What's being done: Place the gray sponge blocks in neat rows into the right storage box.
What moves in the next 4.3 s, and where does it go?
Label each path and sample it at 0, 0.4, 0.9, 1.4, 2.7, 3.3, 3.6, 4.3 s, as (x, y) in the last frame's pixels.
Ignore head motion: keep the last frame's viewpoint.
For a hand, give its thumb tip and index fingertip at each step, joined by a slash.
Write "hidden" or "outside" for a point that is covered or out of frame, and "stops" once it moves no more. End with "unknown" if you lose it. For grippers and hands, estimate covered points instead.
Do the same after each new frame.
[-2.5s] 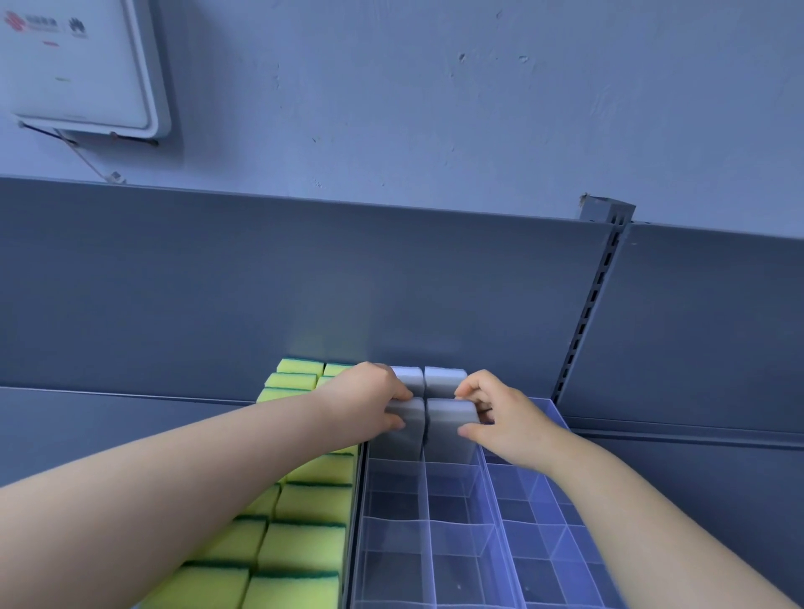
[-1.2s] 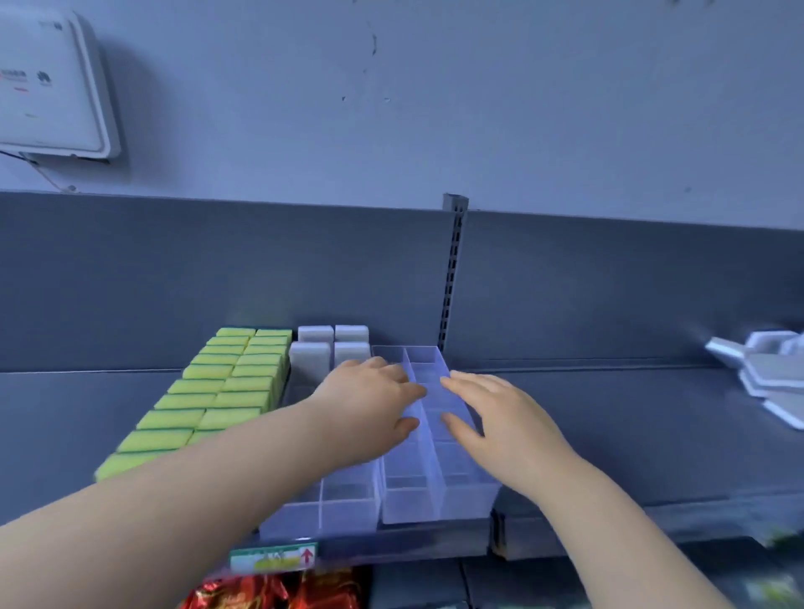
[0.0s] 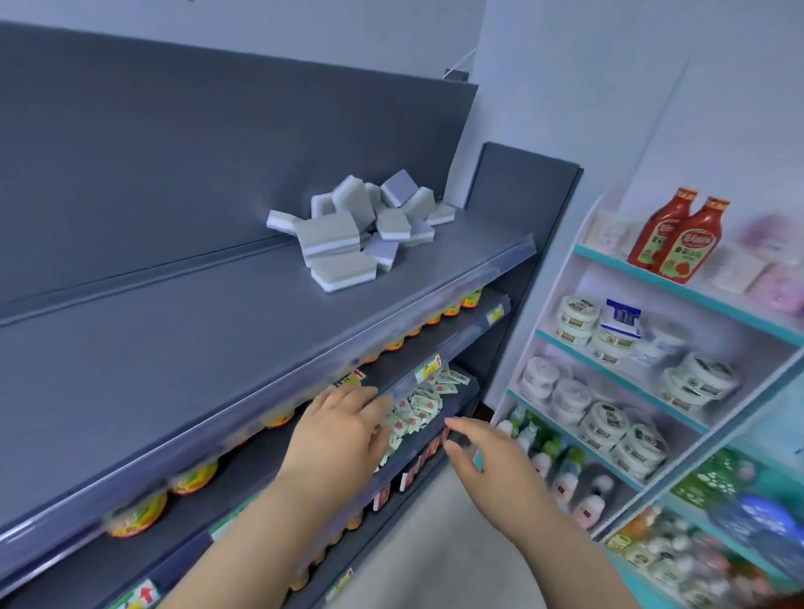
gray sponge block: (343, 270) (343, 270) (343, 270) (342, 269) (363, 230) (382, 232) (409, 226) (440, 285)
gray sponge block: (393, 224) (393, 224) (393, 224) (389, 219) (411, 205) (405, 226) (425, 223) (444, 260)
left hand: (384, 427)/(385, 412) (449, 324)/(447, 320) (449, 271)/(444, 266) (365, 299)/(354, 272) (371, 235)/(353, 205) (390, 241)/(379, 213) (417, 231)/(409, 203) (461, 280)/(433, 268)
right hand: (444, 440)/(440, 413) (484, 350)/(478, 337) (481, 245)/(468, 237) (399, 253)/(386, 230) (420, 208)/(425, 179) (414, 243)/(413, 211) (437, 220)/(431, 212) (456, 262)/(437, 238)

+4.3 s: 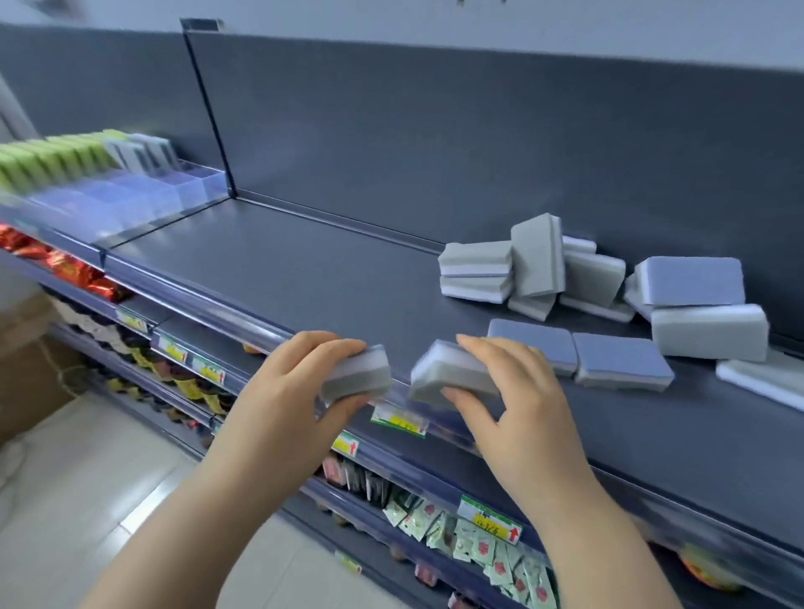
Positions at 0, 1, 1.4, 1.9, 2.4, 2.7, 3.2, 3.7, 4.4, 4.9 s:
gray sponge block: (356, 374) outside outside outside (56, 127) (74, 140) (79, 144) (88, 160) stops
gray sponge block: (452, 374) (11, 271) (39, 148) (81, 128) (96, 130) (98, 147) (102, 151) (103, 152) (101, 153) (118, 171)
left hand: (368, 394)/(362, 346) outside outside outside (40, 116)/(52, 102) (66, 125)/(84, 114) (70, 131)/(86, 122) (84, 152)/(94, 145) (81, 146)/(102, 146) (84, 148)/(105, 146)
right hand: (451, 388)/(460, 336) (3, 272)/(14, 238) (31, 141)/(42, 119) (67, 119)/(70, 98) (76, 117)/(78, 100) (77, 133)/(86, 116) (81, 137)/(91, 121) (83, 137)/(93, 122) (83, 138)/(90, 125) (101, 159)/(111, 147)

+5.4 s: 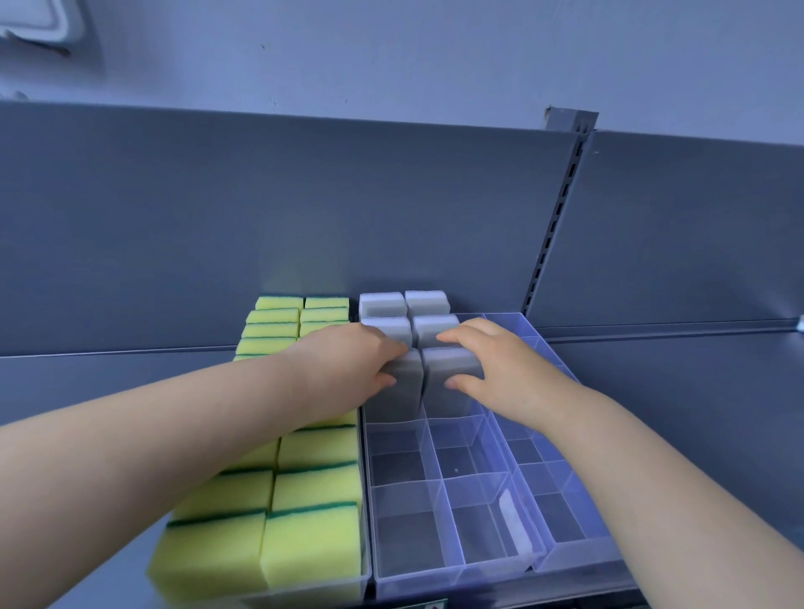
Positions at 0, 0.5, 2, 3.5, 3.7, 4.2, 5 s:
left hand: (399, 367)/(404, 347) (537, 412)/(539, 365) outside outside outside outside outside
right hand: (444, 373)/(434, 329) (551, 419)/(535, 361) outside outside outside outside outside

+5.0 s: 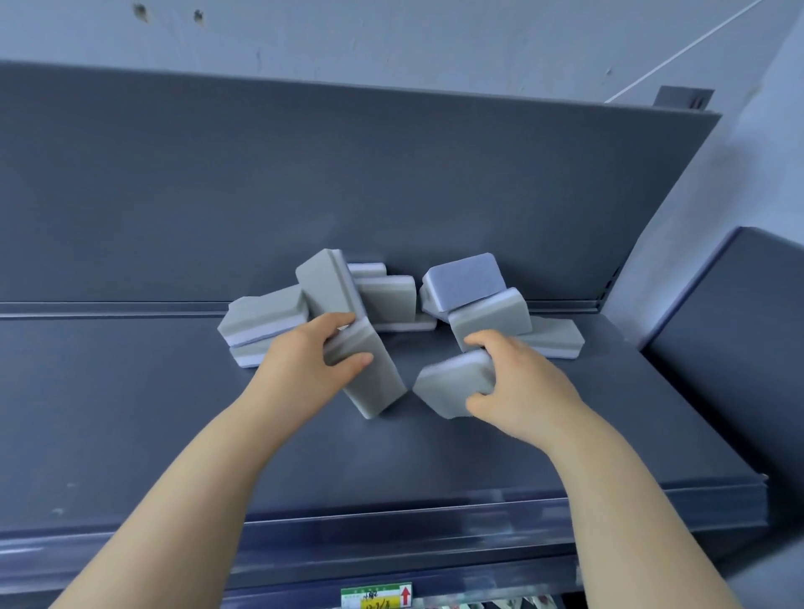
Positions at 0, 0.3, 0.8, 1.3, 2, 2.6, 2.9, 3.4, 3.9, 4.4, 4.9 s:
gray sponge block: (367, 369) (370, 379) (356, 348) (321, 385) outside hidden outside outside outside outside outside
gray sponge block: (454, 383) (450, 401) (433, 377) (389, 376) outside outside outside outside outside outside outside
left hand: (368, 351)/(355, 311) (362, 352)/(352, 319) (340, 358)/(322, 339) (337, 372)/(331, 326) outside unknown
right hand: (474, 389)/(464, 335) (444, 402)/(475, 396) (428, 390)/(458, 315) (397, 371)/(409, 340) outside outside outside outside outside outside outside

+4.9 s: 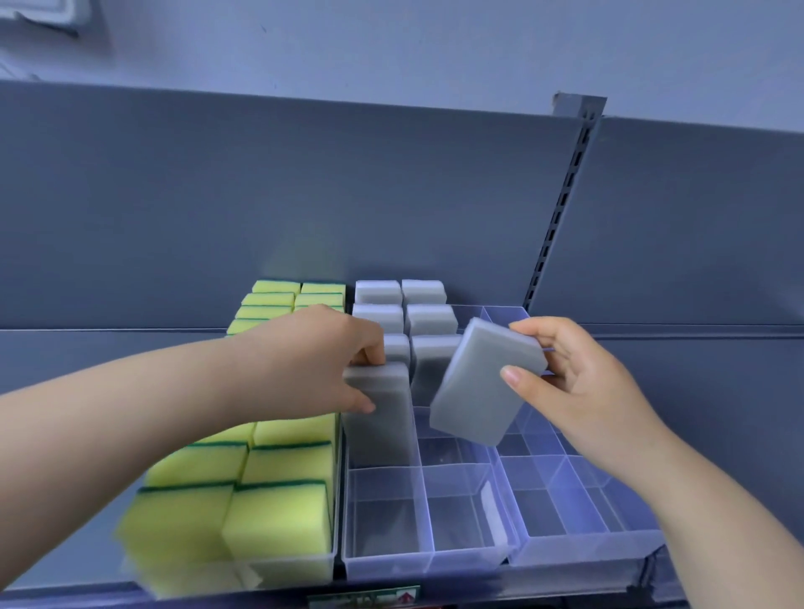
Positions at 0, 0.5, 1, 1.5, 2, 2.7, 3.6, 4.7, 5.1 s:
gray sponge block: (378, 413) (385, 428) (383, 428) (384, 427) (394, 429) stops
gray sponge block: (486, 380) (476, 389) (455, 417) stops
left hand: (380, 400)/(384, 361) (393, 423)/(391, 378) (397, 414)/(391, 380) (398, 412)/(399, 376) (418, 406)/(418, 363) outside outside outside outside
right hand: (503, 371)/(505, 332) (489, 382)/(489, 341) (461, 412)/(452, 377) (455, 417)/(444, 372) (472, 424)/(456, 366) outside outside outside outside

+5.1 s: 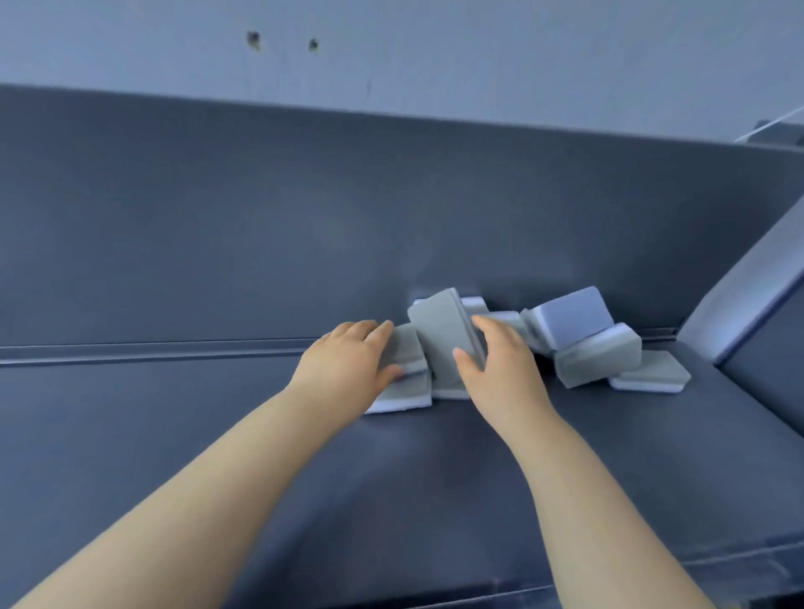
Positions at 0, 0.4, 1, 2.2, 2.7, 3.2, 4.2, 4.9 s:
gray sponge block: (396, 350) (394, 342) (390, 403) outside hidden hidden outside outside
gray sponge block: (446, 334) (455, 333) (491, 408) outside hidden outside outside outside
left hand: (401, 355)/(392, 307) (410, 364)/(381, 291) (396, 379)/(357, 328) outside unknown
right hand: (458, 343)/(473, 309) (459, 355)/(485, 298) (487, 431)/(527, 368) outside unknown

